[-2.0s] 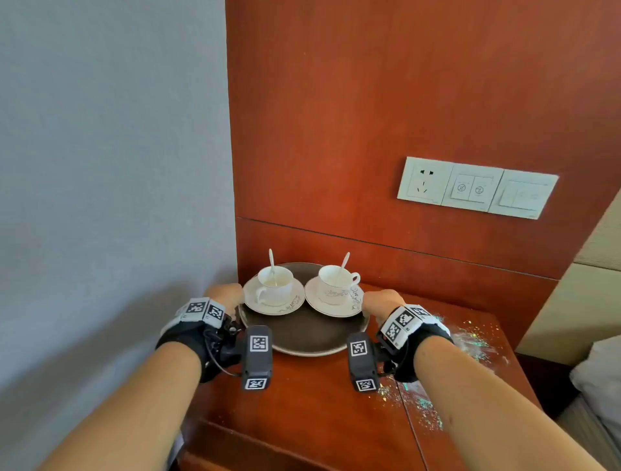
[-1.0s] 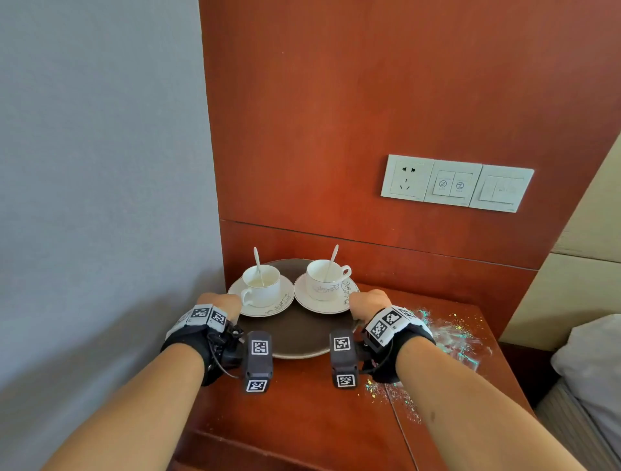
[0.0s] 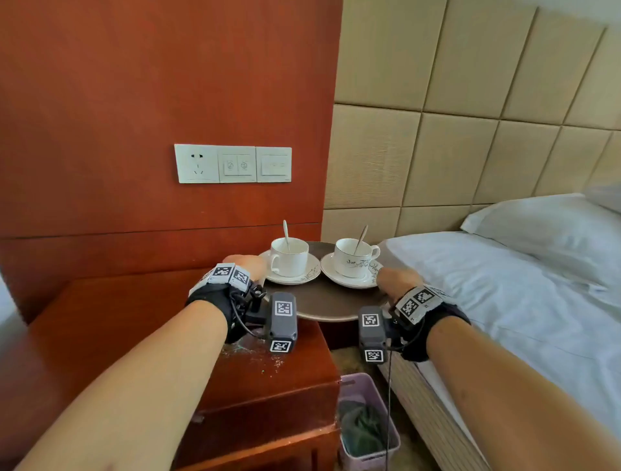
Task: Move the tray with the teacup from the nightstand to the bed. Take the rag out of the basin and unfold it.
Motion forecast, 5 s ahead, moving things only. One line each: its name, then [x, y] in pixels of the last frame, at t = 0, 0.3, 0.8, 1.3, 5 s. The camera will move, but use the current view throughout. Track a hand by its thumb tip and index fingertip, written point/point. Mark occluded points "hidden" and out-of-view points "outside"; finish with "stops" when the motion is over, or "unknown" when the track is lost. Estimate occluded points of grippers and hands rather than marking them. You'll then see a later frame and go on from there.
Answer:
round dark tray with two teacups: [321, 283] [401, 279] [471, 260] [494, 250] [486, 262]
green rag: [362, 427] [362, 427] [362, 427] hidden [407, 341]
left hand: [255, 289]/[254, 295] [342, 277]/[343, 280] [429, 250]/[429, 249] [456, 236]/[452, 236] [405, 336]/[403, 339]
right hand: [387, 273]/[387, 280] [457, 275]/[458, 288] [528, 268]/[528, 277] [541, 261]/[540, 269] [429, 319]/[428, 327]

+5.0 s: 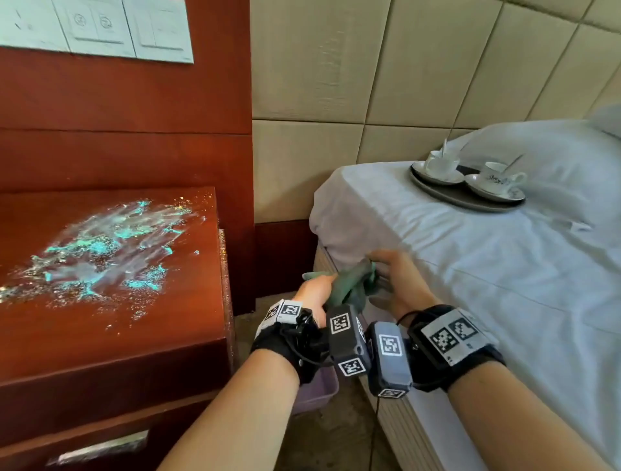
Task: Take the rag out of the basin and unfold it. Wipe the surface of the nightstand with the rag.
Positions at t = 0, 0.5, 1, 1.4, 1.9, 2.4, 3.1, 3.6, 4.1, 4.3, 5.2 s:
green rag: [349, 285] [269, 238] [88, 225] outside outside outside [8, 187] [86, 310] [99, 303] [100, 281] [113, 215]
left hand: [339, 279]/[340, 283] [254, 205]/[260, 226] [31, 164]/[46, 198] outside outside outside outside [74, 270]/[48, 301] [91, 300]/[121, 269] [93, 280]/[118, 251] [111, 218]/[127, 200]
right hand: [365, 258]/[361, 268] [293, 232]/[300, 222] [152, 139]/[168, 171] [88, 88]/[95, 122] [71, 123]/[92, 159] outside [80, 125]/[74, 92] [114, 253]/[125, 282] [82, 289]/[111, 259] [83, 268]/[113, 243] [112, 211]/[129, 198]

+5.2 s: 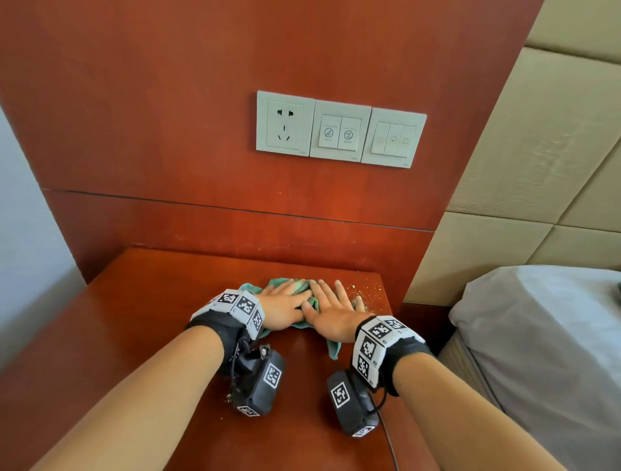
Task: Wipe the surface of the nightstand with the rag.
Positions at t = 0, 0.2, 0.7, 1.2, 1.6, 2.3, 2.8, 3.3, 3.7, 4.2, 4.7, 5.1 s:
green rag: [301, 303] [298, 319] [323, 369] [353, 306] [338, 295] [261, 290] [172, 285] [169, 266] [180, 272] [295, 290] [337, 284] [340, 311]
left hand: [305, 312]/[312, 287] [304, 329]/[309, 298] [316, 383]/[329, 347] [339, 298]/[346, 284] [347, 294]/[350, 279] [256, 291]/[268, 273] [166, 288]/[176, 269] [167, 266]/[173, 250] [180, 272]/[183, 258] [298, 289]/[295, 272] [344, 283]/[340, 268] [349, 314]/[345, 295]
right hand: [305, 303]/[311, 283] [304, 318]/[308, 293] [331, 381]/[339, 345] [376, 312]/[375, 288] [352, 301]/[360, 281] [258, 293]/[277, 281] [163, 294]/[185, 282] [160, 270]/[178, 259] [177, 275]/[191, 265] [301, 299]/[306, 278] [348, 290]/[352, 273] [353, 322]/[359, 300]

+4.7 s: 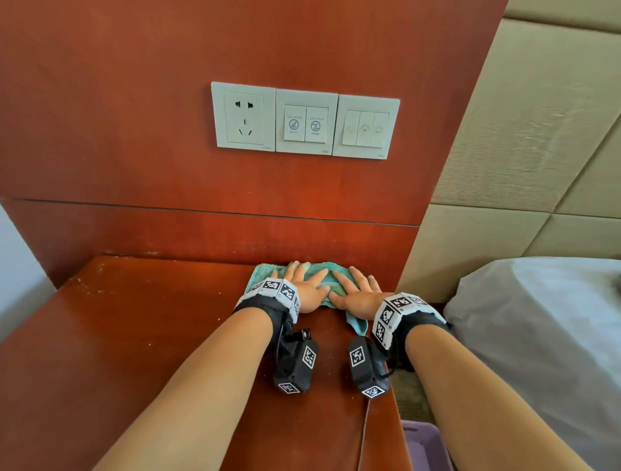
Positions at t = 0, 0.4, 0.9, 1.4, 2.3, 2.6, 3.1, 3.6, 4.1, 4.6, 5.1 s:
green rag: [317, 286] [319, 316] [309, 416] outside [200, 459] [284, 435] [111, 443] outside [190, 388] [212, 303] [173, 272]
left hand: [324, 285]/[321, 269] [326, 319]/[324, 298] [323, 432]/[324, 384] outside/[179, 425] [195, 466]/[204, 408] [288, 450]/[288, 396] [97, 453]/[116, 396] outside [190, 396]/[199, 355] [212, 307]/[217, 286] [171, 272]/[180, 259]
right hand: [328, 293]/[334, 274] [331, 328]/[340, 303] [329, 445]/[344, 391] outside/[194, 436] outside/[221, 423] outside/[312, 401] outside/[137, 410] outside [175, 434]/[218, 366] [202, 324]/[233, 294] [160, 290]/[190, 280]

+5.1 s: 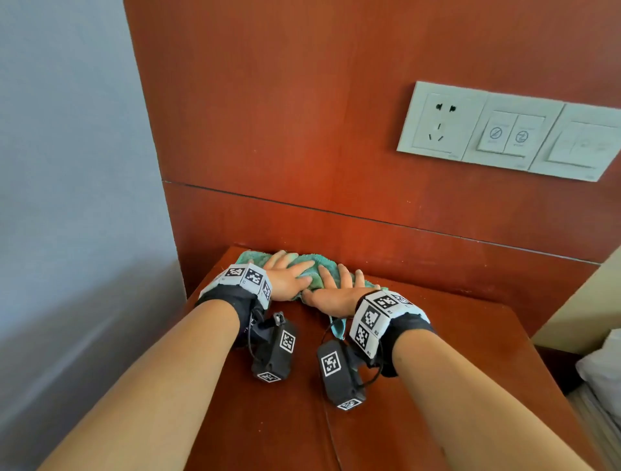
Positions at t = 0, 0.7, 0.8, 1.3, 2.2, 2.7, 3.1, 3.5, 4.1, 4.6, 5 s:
green rag: [307, 275] [262, 268] [256, 276] [206, 369] outside outside outside [483, 378] [451, 307] [455, 309] [450, 292]
left hand: [309, 275]/[310, 262] [253, 269]/[255, 255] [246, 278]/[247, 262] [189, 371]/[192, 336] outside/[228, 449] outside outside/[502, 447] [493, 387]/[474, 352] [459, 308]/[447, 288] [463, 313]/[447, 289] [430, 285]/[429, 273]
right hand: [300, 293]/[316, 285] [245, 288]/[266, 272] [237, 297]/[260, 281] [174, 422]/[212, 359] outside outside outside/[531, 470] [495, 410]/[493, 365] [460, 320]/[461, 303] [468, 328]/[469, 297] [482, 288]/[464, 279]

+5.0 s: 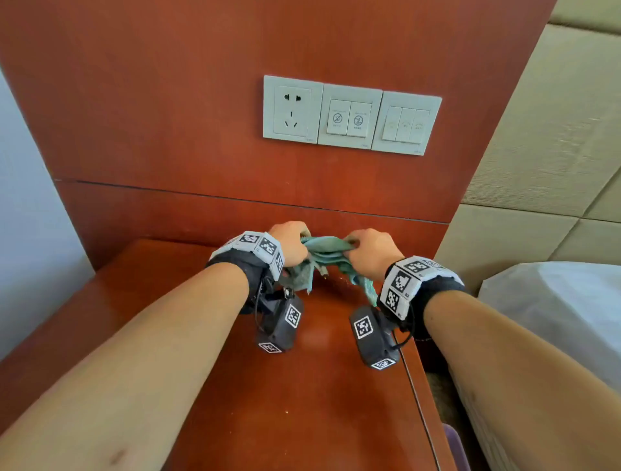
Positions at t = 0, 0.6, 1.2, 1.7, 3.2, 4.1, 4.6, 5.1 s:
green rag: [326, 257] [330, 271] [344, 304] [353, 303] [129, 246] [379, 322] [374, 280] [302, 268]
left hand: [307, 253]/[309, 244] [308, 237]/[289, 253] [334, 326]/[320, 302] [337, 324]/[334, 286] [116, 266]/[114, 247] [370, 340]/[363, 310] [370, 290]/[361, 290] [291, 266]/[292, 267]
right hand: [349, 251]/[339, 246] [361, 245]/[365, 249] [357, 292]/[372, 306] [372, 276]/[391, 269] [127, 252]/[141, 247] [391, 325]/[386, 308] [382, 285]/[385, 283] [316, 263]/[322, 265]

